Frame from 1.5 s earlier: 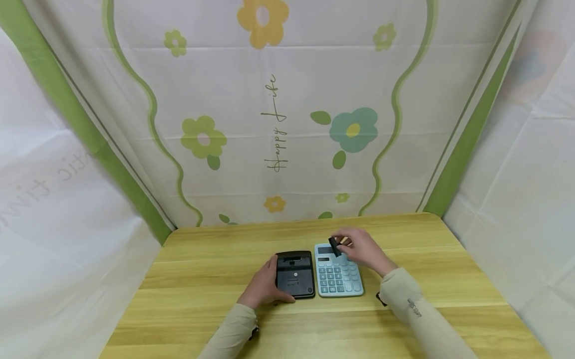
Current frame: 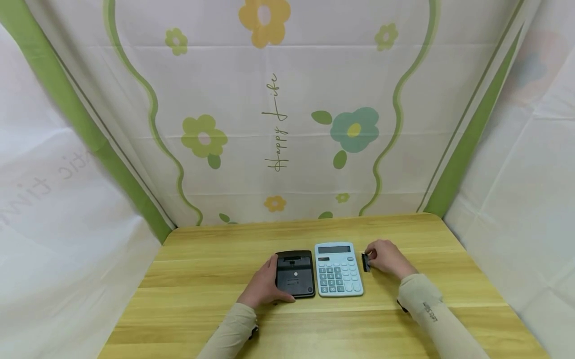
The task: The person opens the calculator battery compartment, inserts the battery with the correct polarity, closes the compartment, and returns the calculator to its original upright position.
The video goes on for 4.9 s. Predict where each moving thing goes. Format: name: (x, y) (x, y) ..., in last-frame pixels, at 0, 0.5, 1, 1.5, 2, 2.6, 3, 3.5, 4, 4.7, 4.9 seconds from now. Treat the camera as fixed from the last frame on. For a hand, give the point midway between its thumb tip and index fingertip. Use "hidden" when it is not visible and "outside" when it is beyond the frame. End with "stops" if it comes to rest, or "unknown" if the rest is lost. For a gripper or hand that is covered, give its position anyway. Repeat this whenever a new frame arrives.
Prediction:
red battery: hidden hidden hidden hidden hidden hidden (254, 284) (255, 268) (256, 266) (266, 264) (263, 261)
left hand: (286, 278) (285, 279) (285, 279) (286, 278) (284, 277) (255, 278) (253, 287) (258, 271) (263, 271) (268, 259) (264, 256)
right hand: (370, 260) (368, 255) (333, 249) (301, 262) stops

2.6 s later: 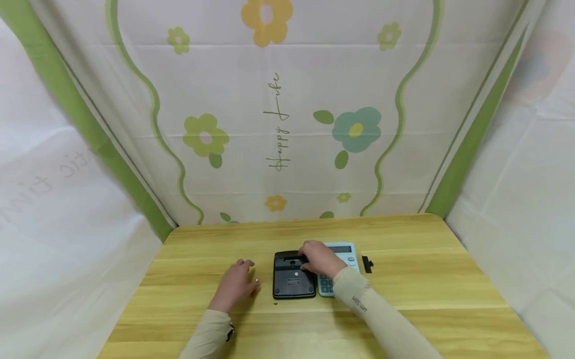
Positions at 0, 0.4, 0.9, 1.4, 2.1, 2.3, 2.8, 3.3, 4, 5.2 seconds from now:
red battery: hidden (255, 283) (255, 268) (257, 265) (267, 264) (264, 261) (256, 256) (260, 258) (282, 258) (293, 259)
left hand: (256, 278) (254, 287) (259, 271) (264, 270) (269, 258) (265, 256) (253, 253) (257, 253) (282, 257) (291, 260)

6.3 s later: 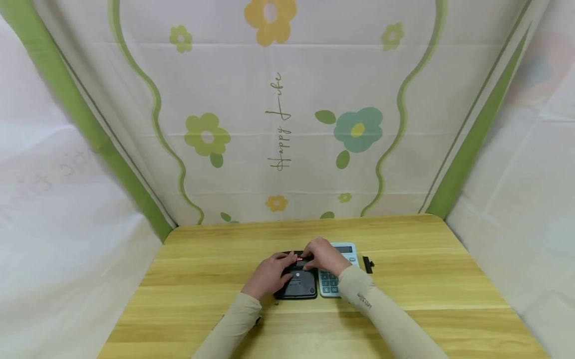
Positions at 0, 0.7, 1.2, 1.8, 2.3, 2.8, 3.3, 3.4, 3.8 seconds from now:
black battery cover: (367, 264) (367, 264) (367, 264) (367, 264) (367, 265) (372, 257) (362, 244) (358, 239) (352, 238)
right hand: (301, 268) (302, 269) (302, 268) (351, 231) (371, 261) (373, 251) (364, 240) (361, 239) (356, 240)

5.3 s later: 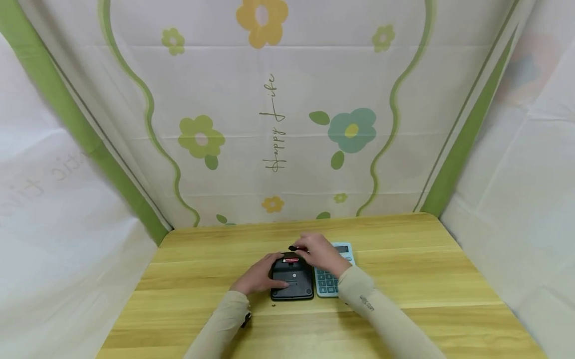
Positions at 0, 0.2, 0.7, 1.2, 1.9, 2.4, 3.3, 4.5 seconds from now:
black battery cover: (295, 248) (289, 254) (285, 259) (285, 258) (286, 259) (286, 259) (287, 260) (291, 261)
right hand: (294, 253) (288, 257) (284, 263) (285, 265) (287, 266) (288, 266) (289, 269) (293, 257)

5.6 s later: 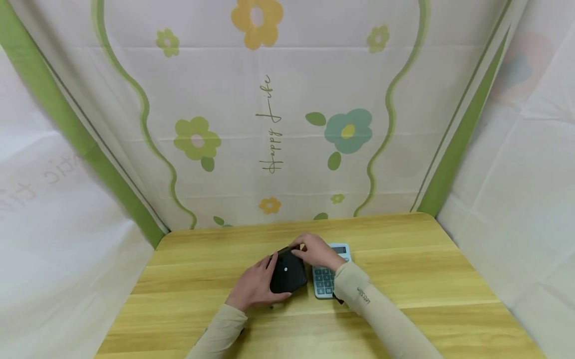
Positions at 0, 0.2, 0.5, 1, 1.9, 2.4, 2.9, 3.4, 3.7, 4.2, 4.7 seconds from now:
black calculator: (287, 272) (285, 271) (285, 271) (285, 269) (279, 267) (284, 267) (282, 267) (283, 267) (285, 267) (284, 266) (285, 256)
left hand: (283, 275) (283, 276) (284, 276) (289, 270) (279, 271) (274, 270) (267, 273) (262, 281) (264, 281) (269, 281) (268, 269)
right hand: (290, 252) (289, 253) (286, 253) (282, 245) (283, 247) (282, 253) (287, 256) (291, 251) (295, 247) (296, 246) (297, 240)

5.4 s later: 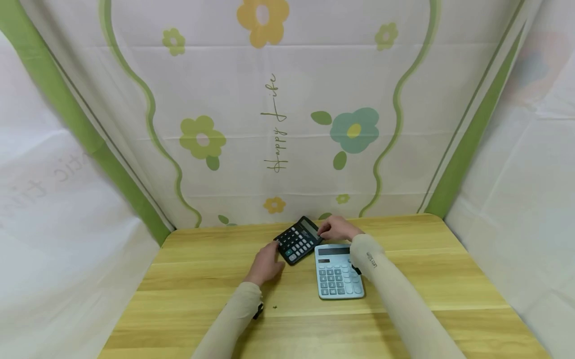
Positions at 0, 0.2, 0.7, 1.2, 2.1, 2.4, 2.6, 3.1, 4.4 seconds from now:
black calculator: (298, 240) (303, 239) (321, 234) (344, 231) (377, 237) (382, 245) (385, 250) (385, 259) (382, 268)
left hand: (280, 255) (288, 253) (298, 256) (305, 256) (320, 265) (338, 278) (353, 291) (375, 309) (374, 317)
right hand: (320, 237) (327, 239) (344, 236) (370, 235) (400, 228) (402, 229) (400, 230) (391, 236) (387, 244)

